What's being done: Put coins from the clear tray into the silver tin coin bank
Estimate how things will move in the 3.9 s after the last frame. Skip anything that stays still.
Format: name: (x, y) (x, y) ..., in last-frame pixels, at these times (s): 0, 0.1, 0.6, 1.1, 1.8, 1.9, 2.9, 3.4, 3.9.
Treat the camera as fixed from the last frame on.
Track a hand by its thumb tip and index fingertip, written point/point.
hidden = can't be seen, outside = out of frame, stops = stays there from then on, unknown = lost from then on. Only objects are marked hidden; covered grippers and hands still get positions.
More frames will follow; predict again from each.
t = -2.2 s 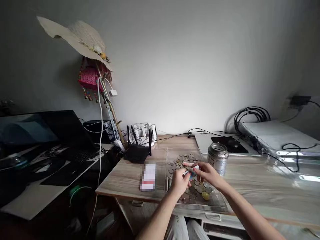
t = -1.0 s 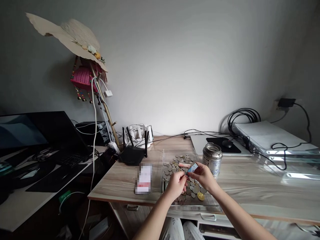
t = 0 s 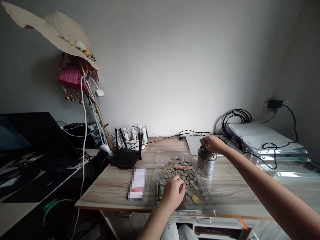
folded red banknote: (179, 167) (179, 167) (179, 167) (179, 167) (179, 167) (179, 167) (182, 168) (183, 168) (208, 144)
left hand: (183, 184)/(186, 187) (183, 184)/(186, 188) (183, 184)/(186, 189) (183, 184)/(186, 188) (183, 184)/(185, 188) (183, 184)/(185, 188) (175, 180)/(177, 182) (179, 177)/(181, 183) (181, 180)/(183, 188)
right hand: (206, 148)/(205, 146) (206, 147)/(201, 142) (206, 145)/(204, 139) (208, 147)/(202, 139) (213, 152)/(207, 149) (213, 152)/(208, 151) (181, 175)/(184, 172) (178, 173)/(179, 176) (210, 148)/(212, 148)

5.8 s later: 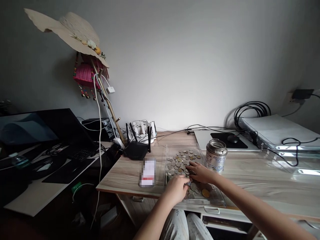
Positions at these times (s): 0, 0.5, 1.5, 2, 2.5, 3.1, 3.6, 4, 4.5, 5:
folded green banknote: (169, 179) (185, 163) (216, 134) (213, 138) hidden hidden hidden hidden hidden hidden
left hand: (185, 182)/(189, 179) (174, 179)/(175, 171) (190, 176)/(190, 173) (192, 181)/(190, 176) (192, 181)/(190, 176) (193, 187)/(190, 173) (191, 198)/(191, 192) (185, 173)/(185, 173) (178, 169)/(178, 167) (181, 170)/(181, 167)
right hand: (191, 177)/(185, 167) (191, 177)/(186, 165) (214, 142)/(215, 140) (216, 142)/(214, 139) (218, 145)/(215, 144) (201, 185)/(191, 171) (205, 197)/(200, 190) (197, 181)/(198, 178) (176, 169)/(177, 172) (192, 149)/(191, 149)

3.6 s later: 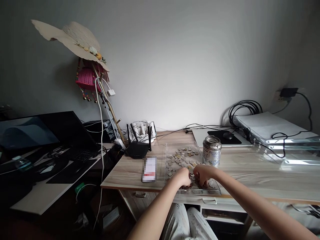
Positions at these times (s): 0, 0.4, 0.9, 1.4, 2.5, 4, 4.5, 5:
left hand: (190, 188)/(190, 182) (183, 166)/(183, 166) (177, 163)/(178, 162) (180, 164)/(180, 162) (181, 163)/(181, 162) (183, 164)/(184, 162) stops
right hand: (202, 187)/(198, 182) (194, 173)/(195, 170) (176, 163)/(177, 166) (189, 144)/(188, 145) (183, 164)/(180, 164) (191, 164)/(184, 165) (212, 137)/(209, 137) (185, 162)/(183, 163)

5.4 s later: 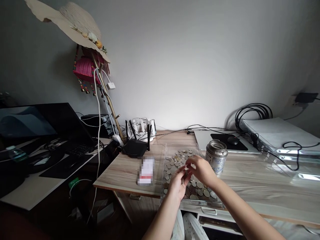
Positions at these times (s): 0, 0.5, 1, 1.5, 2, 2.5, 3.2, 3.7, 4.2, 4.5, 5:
handful of coins: (183, 179) (183, 178) (183, 168) (183, 174) (185, 175) (185, 176) (189, 171) (188, 172) (188, 173) (186, 176) (184, 179)
left hand: (185, 171)/(185, 167) (185, 172)/(185, 168) (184, 168)/(184, 170) (185, 173)/(185, 167) (183, 166)/(185, 164) (180, 167)/(183, 165) (190, 168)/(193, 173) (191, 168)/(192, 173) (191, 170)/(191, 170) (189, 167)/(189, 171) (182, 166)/(185, 168)
right hand: (191, 163)/(188, 163) (218, 144)/(216, 144) (196, 155)/(194, 153) (195, 155)/(192, 157) (218, 142)/(216, 143) (186, 171)/(184, 170) (220, 142)/(217, 142) (192, 163)/(190, 166) (216, 141)/(216, 142) (211, 141)/(209, 140) (188, 166)/(184, 167)

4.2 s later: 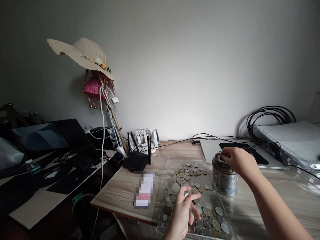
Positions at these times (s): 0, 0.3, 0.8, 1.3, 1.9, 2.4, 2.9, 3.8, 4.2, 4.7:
handful of coins: (187, 197) (185, 200) (183, 204) (183, 200) (183, 201) (183, 203) hidden hidden hidden hidden
left hand: (191, 193)/(191, 191) (188, 189)/(189, 194) (181, 186)/(184, 188) (185, 195)/(185, 184) (181, 186)/(184, 186) (180, 186)/(187, 182) (173, 184)/(180, 178) (183, 188)/(189, 187) (191, 195)/(194, 192) (196, 239)/(196, 216)
right hand: (221, 155)/(221, 156) (213, 154)/(212, 154) (187, 187)/(183, 188) (224, 157)/(222, 158) (188, 195)/(184, 199) (223, 157)/(222, 158) (182, 205)/(181, 203) (224, 157)/(225, 159) (206, 162)/(205, 164) (203, 235)/(191, 206)

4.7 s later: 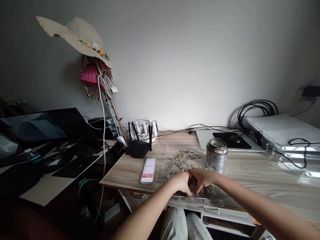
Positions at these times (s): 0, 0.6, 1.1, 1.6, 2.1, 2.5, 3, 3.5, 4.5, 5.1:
left hand: (193, 198)/(193, 183) (185, 199)/(186, 194) (188, 201)/(191, 195) (188, 167)/(189, 170) (184, 165)/(185, 164) (187, 168)/(191, 167) (188, 163)/(191, 169) (191, 164)/(192, 169) (192, 166)/(193, 169) (192, 169)/(191, 164)
right hand: (198, 196)/(188, 179) (210, 201)/(202, 197) (212, 201)/(207, 202) (189, 169)/(191, 170) (182, 166)/(184, 170) (211, 139)/(212, 140) (197, 142)/(196, 144) (192, 154)/(191, 157) (199, 148)/(197, 149) (206, 144)/(203, 141)

